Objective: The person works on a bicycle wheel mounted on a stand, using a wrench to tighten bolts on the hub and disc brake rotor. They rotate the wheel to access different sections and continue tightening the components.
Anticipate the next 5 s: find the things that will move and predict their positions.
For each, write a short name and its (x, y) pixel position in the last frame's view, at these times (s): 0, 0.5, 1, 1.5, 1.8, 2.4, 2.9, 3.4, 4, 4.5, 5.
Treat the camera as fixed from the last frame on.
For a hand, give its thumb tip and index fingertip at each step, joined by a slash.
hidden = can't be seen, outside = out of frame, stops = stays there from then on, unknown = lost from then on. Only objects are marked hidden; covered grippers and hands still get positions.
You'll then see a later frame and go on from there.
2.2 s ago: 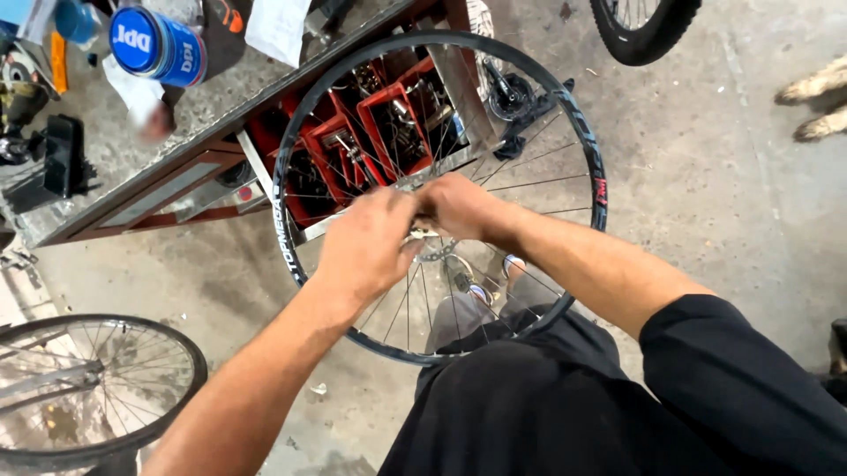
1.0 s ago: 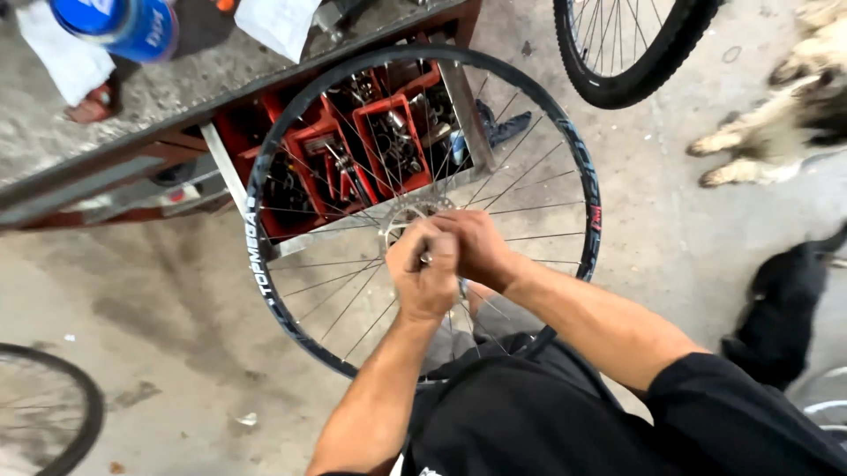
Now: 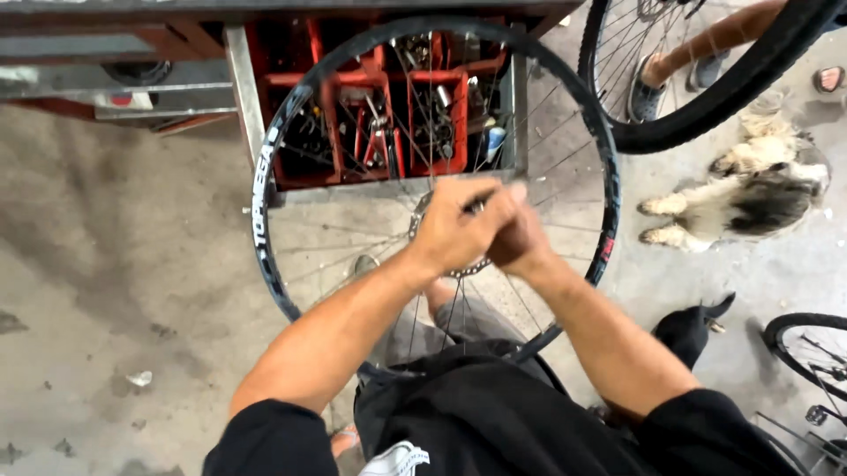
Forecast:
black bicycle wheel with disc rotor: (441, 212) (440, 223) (444, 204) (448, 201) (446, 207) (463, 205) (485, 212) (506, 224) (513, 215) (448, 195) (474, 188)
small black-handled wrench: (476, 205) (436, 194) (426, 206) (422, 211) (425, 218) (487, 242) (469, 226) (453, 212) (456, 226) (469, 237) (484, 249)
left hand: (521, 191)/(502, 224) (452, 145)/(449, 198) (458, 173)/(454, 227) (443, 182)/(448, 232) (456, 187)/(457, 235) (505, 255)/(487, 228) (478, 231)/(443, 233) (450, 245)/(436, 242) (467, 253)/(428, 242) unknown
right hand: (447, 228)/(448, 236) (459, 232)/(451, 227) (459, 227)/(455, 230) (460, 246)/(460, 241) (455, 249)/(458, 226) (451, 230)/(443, 222) (438, 234)/(446, 225) (497, 268)/(513, 245) (493, 251)/(502, 229) (411, 233)/(395, 203) (440, 233)/(434, 221)

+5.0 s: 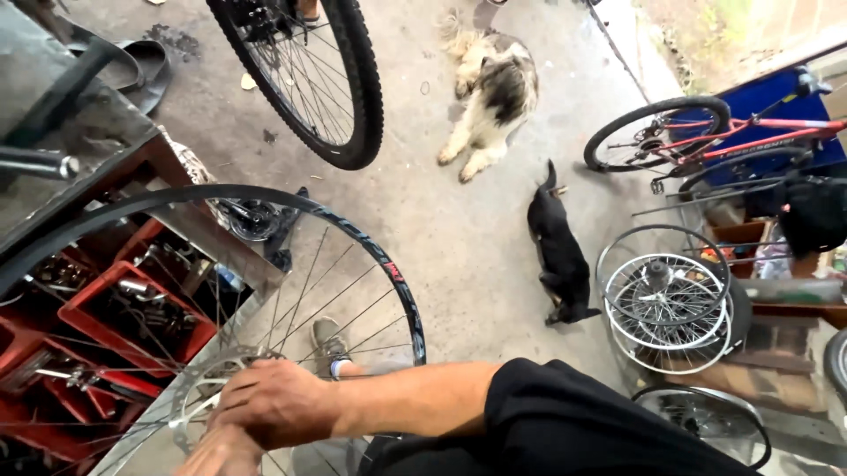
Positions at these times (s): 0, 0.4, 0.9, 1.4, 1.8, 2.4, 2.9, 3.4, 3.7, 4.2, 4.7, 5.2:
black bicycle wheel with disc rotor: (218, 370) (223, 369) (222, 367) (210, 362) (237, 387) (256, 382) (254, 373) (248, 393) (230, 432) (224, 430) (235, 383) (236, 365)
small black-handled wrench: (239, 456) (246, 473) (274, 464) (246, 464) (220, 465) (310, 446) (224, 475) outside outside outside outside (174, 440)
left hand: (258, 428)/(257, 464) (276, 435)/(279, 465) (309, 435)/(293, 461) (269, 409)/(271, 437) (255, 421)/(250, 461) (321, 450)/(303, 439) (251, 465)/outside outside outside outside/(170, 475) (61, 470)/outside (121, 426)/(177, 450)
right hand: (229, 432)/(212, 431) (246, 423)/(228, 420) (254, 412)/(237, 407) (257, 356)/(270, 370) (237, 406)/(247, 406) (360, 407)/(341, 395) (304, 365)/(288, 348) (303, 373)/(296, 344) (302, 417)/(283, 381) (262, 448)/(249, 447) (296, 393)/(282, 376) (313, 375)/(310, 364)

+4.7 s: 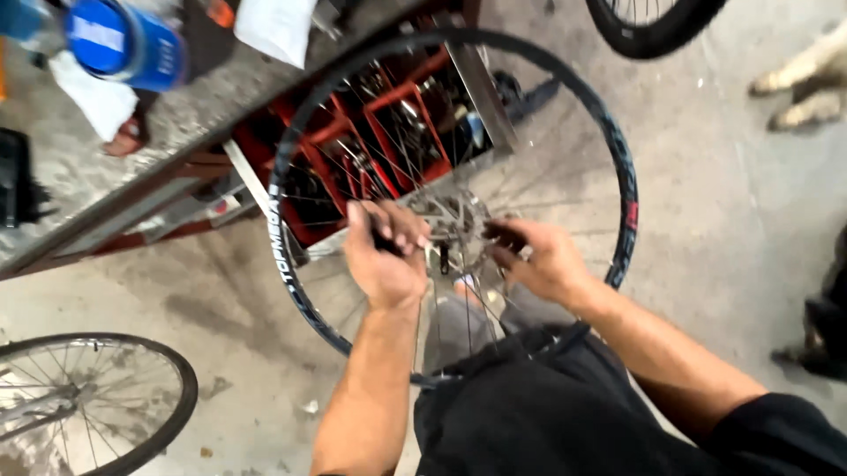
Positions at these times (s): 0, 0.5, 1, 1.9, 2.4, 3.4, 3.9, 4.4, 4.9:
black bicycle wheel with disc rotor: (450, 214) (455, 202) (458, 193) (466, 177) (481, 162) (443, 206) (433, 204) stops
small black-handled wrench: (386, 243) (404, 227) (425, 233) (447, 276) (439, 260) (420, 223) (461, 250) (473, 249) (487, 247)
left hand: (344, 205)/(381, 239) (380, 197)/(402, 235) (440, 217)/(447, 250) (468, 252)/(477, 246) unknown
right hand: (489, 249)/(485, 229) (508, 244)/(509, 233) (509, 227)/(506, 216) (470, 262)/(438, 230) (499, 239)/(460, 190) (465, 233)/(468, 231) (478, 243)/(472, 238) (473, 240)/(464, 235) (483, 219)/(486, 225)

